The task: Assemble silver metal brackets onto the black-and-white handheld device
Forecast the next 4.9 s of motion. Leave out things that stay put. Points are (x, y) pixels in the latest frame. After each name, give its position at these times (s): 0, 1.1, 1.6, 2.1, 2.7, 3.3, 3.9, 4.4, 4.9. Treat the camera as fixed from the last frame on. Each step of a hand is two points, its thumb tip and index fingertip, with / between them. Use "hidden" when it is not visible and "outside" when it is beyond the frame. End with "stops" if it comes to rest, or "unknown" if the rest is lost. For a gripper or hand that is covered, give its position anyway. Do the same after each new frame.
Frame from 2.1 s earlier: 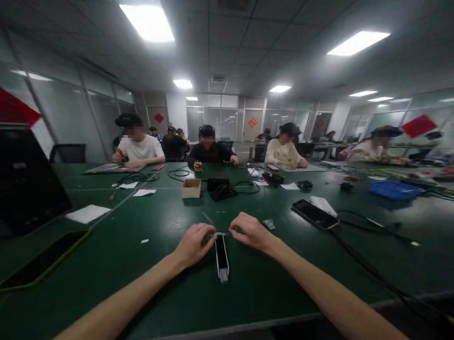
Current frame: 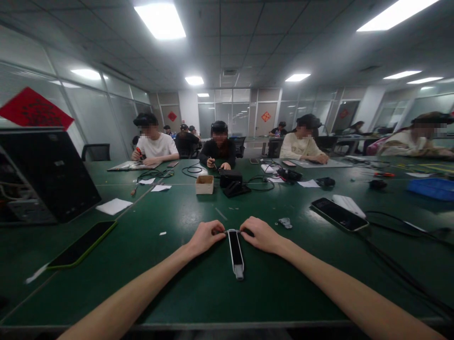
left hand: (226, 235)/(226, 233) (225, 238)/(226, 230) (223, 234)/(225, 225) (234, 240)/(234, 238) (219, 230)/(220, 230) (208, 252)/(211, 251) (206, 255)/(209, 254) (205, 257)/(208, 254) (213, 245)/(220, 239)
right hand: (243, 234)/(241, 233) (268, 228)/(269, 230) (263, 221)/(265, 225) (236, 239)/(235, 242) (243, 228)/(241, 230) stops

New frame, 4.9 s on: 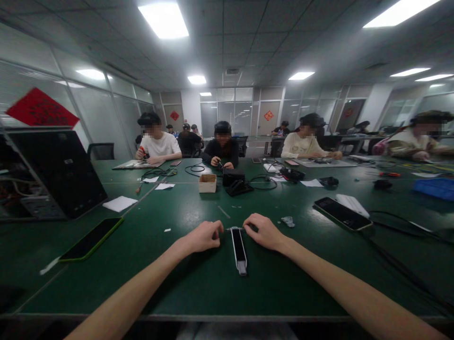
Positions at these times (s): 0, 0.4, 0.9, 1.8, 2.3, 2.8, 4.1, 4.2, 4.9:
left hand: (217, 242)/(223, 237) (223, 233)/(224, 232) (227, 232)/(227, 231) (228, 232)/(228, 230) (229, 232)/(229, 230) (228, 233)/(228, 227) (234, 236)/(238, 232) (234, 237)/(238, 231) (222, 233)/(225, 231)
right hand: (246, 227)/(244, 229) (246, 230)/(244, 230) (246, 230)/(244, 231) (245, 230)/(243, 231) (246, 230)/(244, 230) (259, 214)/(257, 214) (237, 235)/(238, 237) (237, 234)/(238, 237) (247, 229)/(245, 228)

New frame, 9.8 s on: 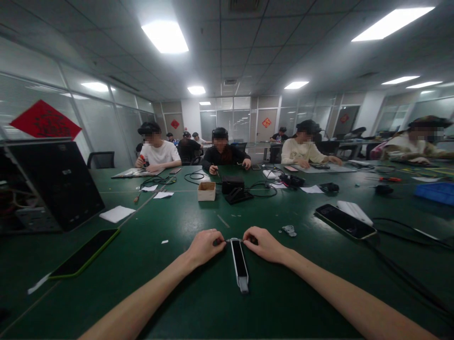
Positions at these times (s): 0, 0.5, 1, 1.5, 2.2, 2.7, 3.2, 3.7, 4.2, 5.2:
silver metal bracket: (289, 230) (289, 230) (289, 230) (289, 230) (289, 230) (288, 229) (287, 230) (288, 227) (278, 216) (218, 244)
left hand: (223, 243)/(223, 245) (225, 243)/(225, 245) (224, 243)/(224, 240) (227, 244)/(226, 241) (228, 245)/(228, 241) (228, 243)/(227, 240) (227, 243)/(227, 241) (226, 244)/(227, 241) (226, 243)/(226, 237) (220, 237)/(223, 236)
right hand: (245, 242)/(244, 242) (245, 242)/(244, 242) (245, 243)/(244, 242) (245, 242)/(244, 242) (254, 228)/(252, 229) (291, 225)/(289, 225) (284, 223)/(284, 225) (295, 234)/(286, 227) (280, 221)/(273, 212) (247, 242)/(246, 241)

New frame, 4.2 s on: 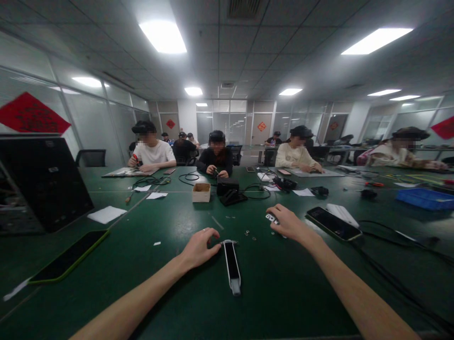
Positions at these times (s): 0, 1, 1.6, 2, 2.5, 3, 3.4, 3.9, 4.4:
silver metal bracket: (272, 218) (212, 245) (210, 246) (215, 243) (214, 245) stops
right hand: (273, 223)/(266, 214) (241, 244)/(239, 243) (239, 243)/(237, 244) (239, 244)/(236, 244) (238, 245)/(236, 246) (238, 244)/(236, 245) (237, 245)/(235, 246) (277, 222)/(276, 221) (283, 232)/(281, 232)

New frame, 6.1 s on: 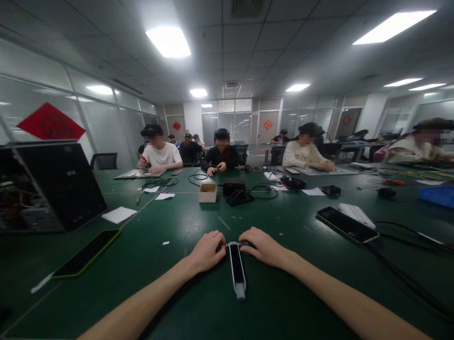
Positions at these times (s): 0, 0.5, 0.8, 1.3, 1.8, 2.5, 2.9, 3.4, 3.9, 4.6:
left hand: (225, 247)/(225, 249) (223, 246)/(224, 246) (224, 246)/(225, 246) (231, 246)/(233, 244) (231, 249)/(234, 246) (224, 249)/(226, 249) stops
right hand: (242, 247)/(240, 243) (258, 232)/(252, 230) (257, 234)/(253, 237) (239, 247)/(235, 245) (236, 246)/(235, 243) (246, 248)/(246, 248) (245, 247)/(244, 247) (275, 229)/(274, 228) (264, 241)/(263, 243) (250, 239)/(247, 241)

